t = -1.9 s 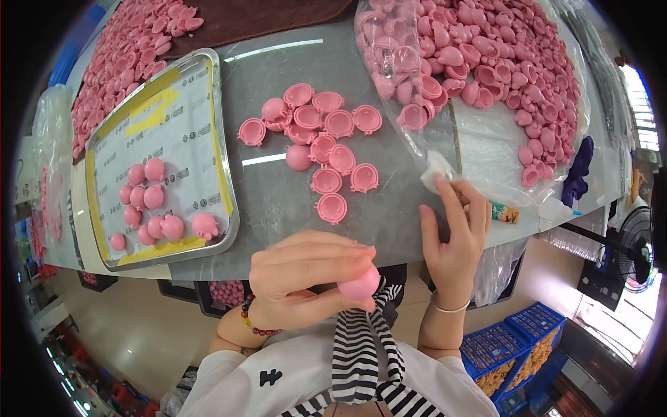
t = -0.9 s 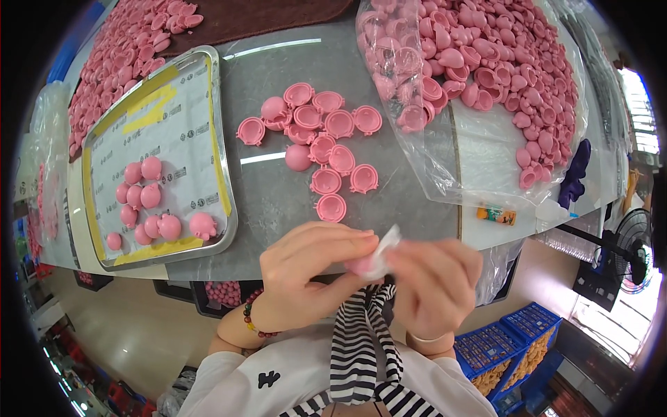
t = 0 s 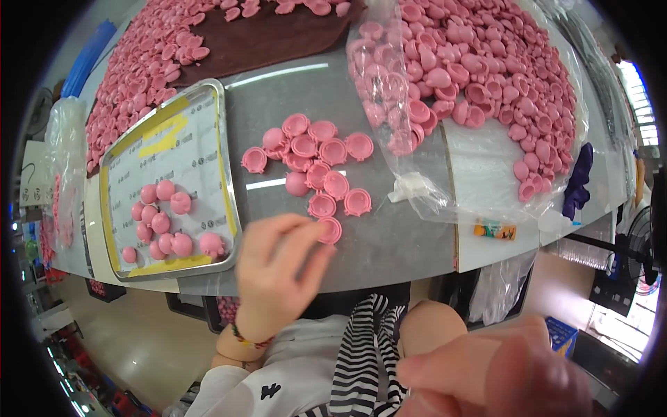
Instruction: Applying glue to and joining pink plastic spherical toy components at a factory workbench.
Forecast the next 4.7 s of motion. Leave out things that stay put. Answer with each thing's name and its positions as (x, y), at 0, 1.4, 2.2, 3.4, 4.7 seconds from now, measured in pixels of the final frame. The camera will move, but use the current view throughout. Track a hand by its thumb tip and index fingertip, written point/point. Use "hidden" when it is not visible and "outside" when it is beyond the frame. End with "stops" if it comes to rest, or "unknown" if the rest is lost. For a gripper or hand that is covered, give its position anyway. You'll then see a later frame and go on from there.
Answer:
glue bottle with blue nozzle: (554, 221) (450, 336) (432, 329) (557, 221) (556, 218)
pink rimmed half shell: (328, 230) (360, 282) (359, 283) (341, 276) (343, 282)
left hand: (313, 247)/(310, 229) (349, 308)/(350, 262) (348, 311)/(349, 267) (343, 314)/(332, 263) (341, 310)/(330, 261)
right hand: (385, 340)/(484, 289) (438, 382)/(437, 308) (408, 374)/(414, 292) (558, 223)/(582, 231) (491, 121)/(506, 103)

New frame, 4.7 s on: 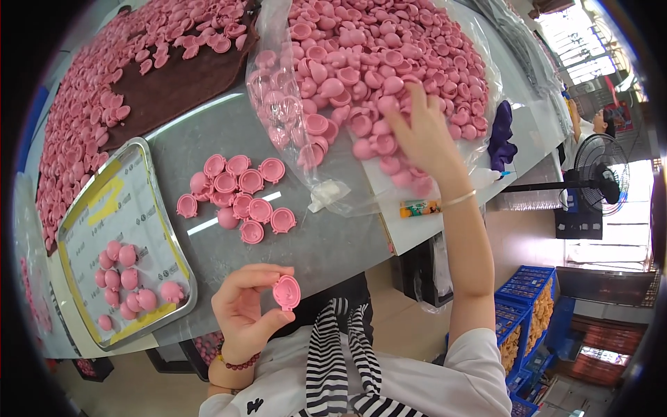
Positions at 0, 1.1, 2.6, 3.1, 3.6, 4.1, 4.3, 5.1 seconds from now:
pink rimmed half shell: (287, 293) (281, 300) (271, 296) (282, 288) (305, 291) (307, 290) (306, 300) (269, 311)
pink domed half shell: hidden hidden (331, 267) (311, 255) (316, 286) (313, 290) (312, 301) (269, 311)
pile of pink shells in a clear bag: (380, 78) (387, 75) (362, 103) stops
left hand: (295, 318)/(272, 278) (289, 324)/(268, 285) (280, 322)/(254, 283) (287, 310)/(268, 272) (304, 308)/(292, 275) (317, 312)/(299, 268) (315, 316)/(299, 277) (276, 340)/(262, 288)
right hand: (394, 111)/(407, 90) (438, 55)/(456, 54) (333, 269)/(324, 264) (326, 264)/(315, 240) (312, 300)/(305, 264) (312, 299)/(314, 285) (316, 303)/(317, 296) (480, 173)/(491, 170)

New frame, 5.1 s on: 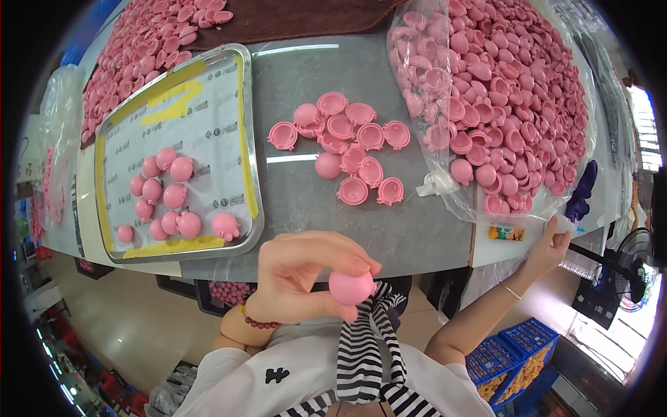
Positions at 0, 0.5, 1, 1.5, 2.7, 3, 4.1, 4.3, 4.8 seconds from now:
glue bottle with blue nozzle: (562, 225) (530, 256) (421, 259) (458, 266) (458, 311) (458, 312) (560, 226) stops
pink rimmed half shell: (351, 286) (267, 243) (203, 204) stops
pink domed half shell: (351, 286) (267, 243) (203, 204) stops
pink rimmed half shell: (352, 191) (352, 191) (370, 228) (374, 270) (377, 269) (367, 259) (369, 270) (377, 277) (388, 281)
pink domed half shell: hidden hidden hidden hidden hidden hidden (513, 186) (422, 266) (398, 281)
left hand: (351, 322)/(362, 261) (234, 205)/(228, 179) (353, 245)/(367, 235) (371, 309)/(376, 248) (368, 295)/(371, 253) (363, 277)/(361, 253) (363, 300)/(357, 247) (363, 289)/(376, 247) (379, 295)/(395, 257)
right hand: (555, 218)/(563, 219) (530, 255)/(536, 239) (414, 274)/(411, 239) (461, 291)/(468, 227) (460, 367)/(445, 278) (457, 362)/(460, 275) (504, 204)/(519, 184) (429, 281)/(432, 271) (405, 296)/(402, 284)

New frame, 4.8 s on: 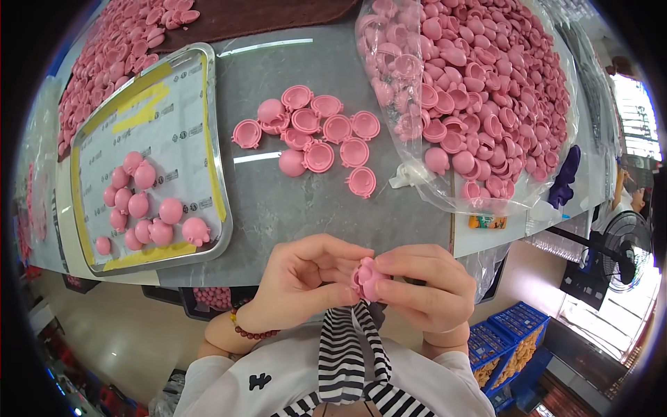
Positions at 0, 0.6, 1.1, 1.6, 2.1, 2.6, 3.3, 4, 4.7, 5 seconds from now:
glue bottle with blue nozzle: (543, 213) (543, 213) (543, 213) (543, 213) (543, 213) (543, 213) (543, 213) (550, 220) (400, 256) (426, 270)
pink rimmed half shell: (362, 279) (368, 289) (393, 300) (396, 309) (392, 300) (387, 305) (357, 277) (146, 93) stops
pink domed half shell: (372, 279) (379, 289) (393, 300) (396, 309) (392, 300) (387, 305) (357, 277) (146, 93) stops
pink rimmed half shell: (292, 163) (292, 163) (292, 163) (292, 163) (292, 163) (292, 163) (292, 163) (292, 163) (350, 273) (378, 287)
left hand: (354, 294)/(368, 254) (361, 308)/(373, 261) (380, 317)/(385, 254) (387, 336)/(402, 266) (387, 343)/(392, 271) (383, 344)/(380, 281) (329, 274)/(375, 256) (249, 205)/(248, 172) (346, 274)/(349, 247) (366, 303)/(369, 289)
right hand: (382, 293)/(376, 282) (390, 299)/(389, 288) (374, 297)/(392, 284) (374, 328)/(395, 299) (386, 334)/(391, 284) (400, 331)/(384, 292) (503, 301)/(500, 253) (546, 215)/(544, 213) (427, 273)/(385, 237) (453, 297)/(412, 251)

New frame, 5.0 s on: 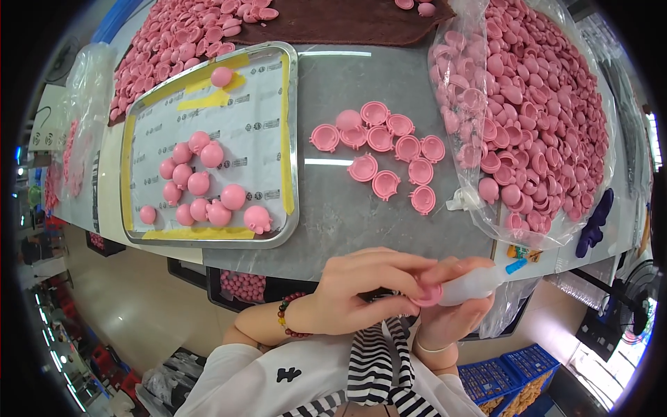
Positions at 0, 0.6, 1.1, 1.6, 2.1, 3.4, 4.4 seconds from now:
glue bottle with blue nozzle: (471, 285) (451, 306) (485, 274) (488, 328) (492, 329) (578, 246) (570, 246)
pink rimmed half shell: (427, 295) (412, 283) (403, 257) (393, 269) (397, 280) (392, 282) (391, 259)
left hand: (410, 310)/(417, 297) (414, 308)/(421, 250) (404, 286)/(419, 234) (377, 295)/(385, 250) (376, 305)/(385, 260) (365, 287)/(397, 242) (381, 287)/(387, 240)
right hand: (491, 311)/(458, 268) (480, 308)/(454, 263) (496, 282)/(506, 237) (453, 379)/(461, 299) (445, 378)/(457, 303) (574, 250)/(586, 251) (476, 226)/(484, 211)

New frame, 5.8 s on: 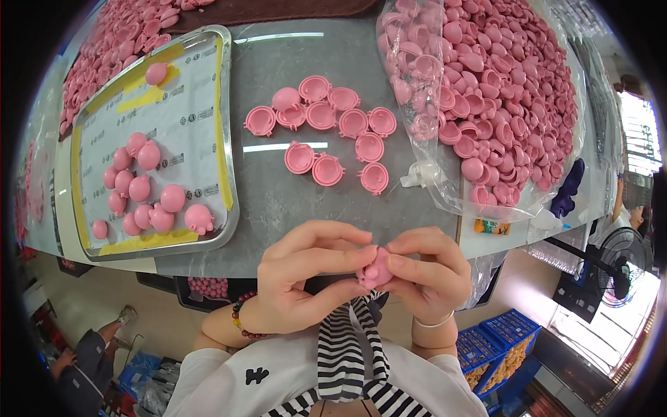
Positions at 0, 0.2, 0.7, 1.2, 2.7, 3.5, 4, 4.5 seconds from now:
crumpled white tissue: (421, 174) (421, 174) (421, 174) (421, 174) (408, 190) (423, 201) (434, 188) (434, 188)
glue bottle with blue nozzle: (546, 222) (546, 222) (546, 222) (546, 222) (546, 222) (546, 222) (546, 222) (558, 256)
pink rimmed half shell: (369, 270) (374, 273) (361, 274) (328, 264) (353, 286) (331, 292) (166, 183) (166, 183)
pink domed half shell: (381, 267) (379, 272) (367, 276) (328, 265) (355, 287) (332, 292) (166, 183) (166, 183)
pink rimmed half shell: (299, 158) (299, 158) (299, 158) (299, 158) (299, 158) (299, 158) (299, 158) (272, 213)
left hand: (362, 287)/(368, 254) (372, 305)/(380, 251) (371, 299)/(376, 262) (286, 274)/(339, 245) (343, 335)/(364, 263) (324, 339)/(338, 266) (266, 199)/(281, 167) (281, 222)/(282, 198)
right hand: (372, 284)/(387, 259) (368, 282)/(383, 269) (367, 292)/(374, 281) (547, 234)/(561, 243) (418, 206)/(421, 187) (417, 222)/(420, 201) (544, 243)/(557, 245) (557, 243)/(560, 231)

